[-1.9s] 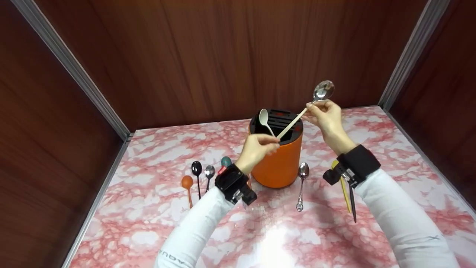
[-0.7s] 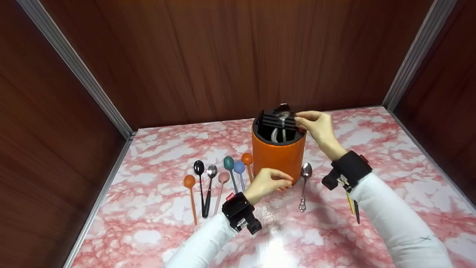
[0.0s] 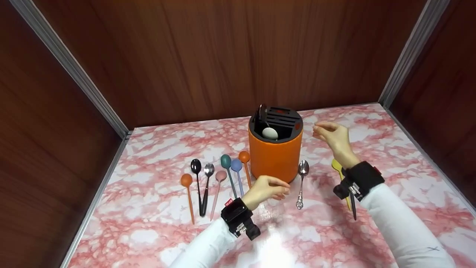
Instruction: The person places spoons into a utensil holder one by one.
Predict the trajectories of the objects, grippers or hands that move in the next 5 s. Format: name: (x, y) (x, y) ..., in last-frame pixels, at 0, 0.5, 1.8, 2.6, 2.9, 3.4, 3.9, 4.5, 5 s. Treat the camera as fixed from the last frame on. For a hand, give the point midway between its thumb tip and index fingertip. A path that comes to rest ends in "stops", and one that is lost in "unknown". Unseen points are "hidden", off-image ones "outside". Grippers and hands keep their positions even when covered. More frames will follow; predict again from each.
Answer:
left hand: (293, 187) (291, 191) (287, 202) (288, 204) (290, 206) (291, 206) (291, 205) (293, 201) (303, 197)
right hand: (317, 123) (316, 142) (311, 170) (305, 178) stops

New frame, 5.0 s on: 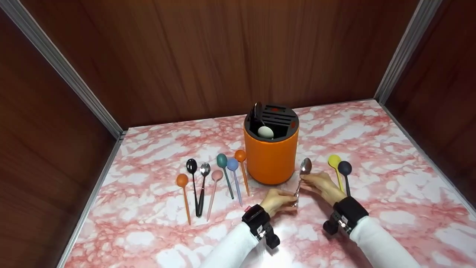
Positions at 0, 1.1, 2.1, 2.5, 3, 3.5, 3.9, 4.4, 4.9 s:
ornate silver spoon: (300, 182) (304, 171) (304, 155) (301, 147) (297, 136) (293, 127) (294, 118) (300, 108) (296, 108)
left hand: (300, 196) (304, 187) (302, 173) (299, 165) (295, 156) (287, 146) (282, 138) (272, 141) (271, 149)
right hand: (302, 174) (308, 164) (308, 148) (306, 140) (302, 129) (298, 119) (299, 111) (306, 102) (301, 103)

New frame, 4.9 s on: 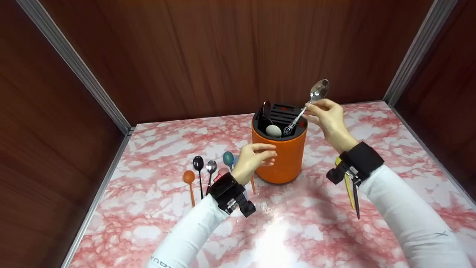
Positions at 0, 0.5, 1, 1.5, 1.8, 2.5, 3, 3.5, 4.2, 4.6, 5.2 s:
ornate silver spoon: (306, 107) (300, 111) (285, 128) stops
left hand: (279, 147) (277, 152) (271, 162) (259, 168) (256, 169) (253, 174) (251, 171) (246, 169) stops
right hand: (311, 102) (304, 107) (300, 111) (313, 112) (319, 116) (316, 142) (308, 158) (310, 164) (311, 167) stops

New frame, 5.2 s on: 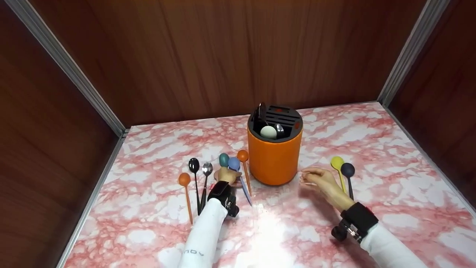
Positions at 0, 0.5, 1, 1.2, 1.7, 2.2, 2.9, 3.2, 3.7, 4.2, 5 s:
light blue plastic spoon: (241, 180) (243, 181) (249, 182) (253, 183) (257, 186) (257, 187) (260, 185) (260, 183) (261, 179) (263, 173) (267, 165)
right hand: (306, 170) (298, 174) (290, 179) (284, 184) (271, 200) (271, 203) (274, 201) (275, 200) (277, 196) (279, 190) (282, 184)

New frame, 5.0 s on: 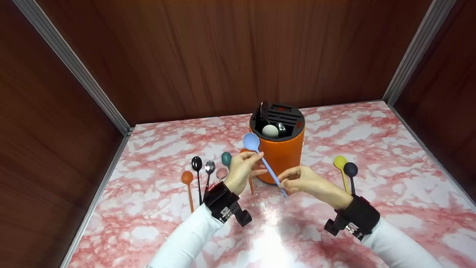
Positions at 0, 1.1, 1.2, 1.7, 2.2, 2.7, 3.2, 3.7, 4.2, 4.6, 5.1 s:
light blue plastic spoon: (266, 163) (266, 146) (265, 145) (257, 134) (255, 115) (258, 114) (265, 120) (269, 127) (277, 129) (264, 131) (261, 130)
left hand: (267, 152) (266, 136) (264, 134) (256, 125) (255, 109) (260, 108) (268, 114) (274, 120) (276, 123) (262, 124) (241, 130)
right hand: (283, 183) (287, 165) (288, 165) (290, 171) (291, 174) (293, 175) (294, 176) (293, 182) stops

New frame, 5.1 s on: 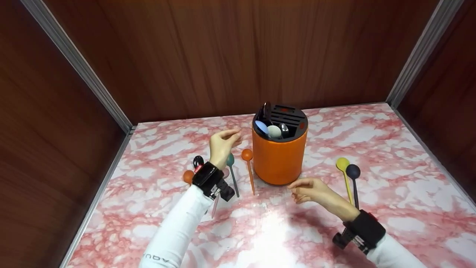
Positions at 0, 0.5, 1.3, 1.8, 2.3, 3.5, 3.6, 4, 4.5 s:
pink plastic spoon: (216, 204) (216, 204) (216, 204) (216, 204) (216, 204) (221, 186) (221, 186) (221, 183) (231, 180)
left hand: (244, 130) (233, 146) (229, 165) (224, 171) (225, 174) (225, 178) (224, 175) (224, 170) (232, 168)
right hand: (294, 187) (294, 188) (296, 190) (299, 191) stops

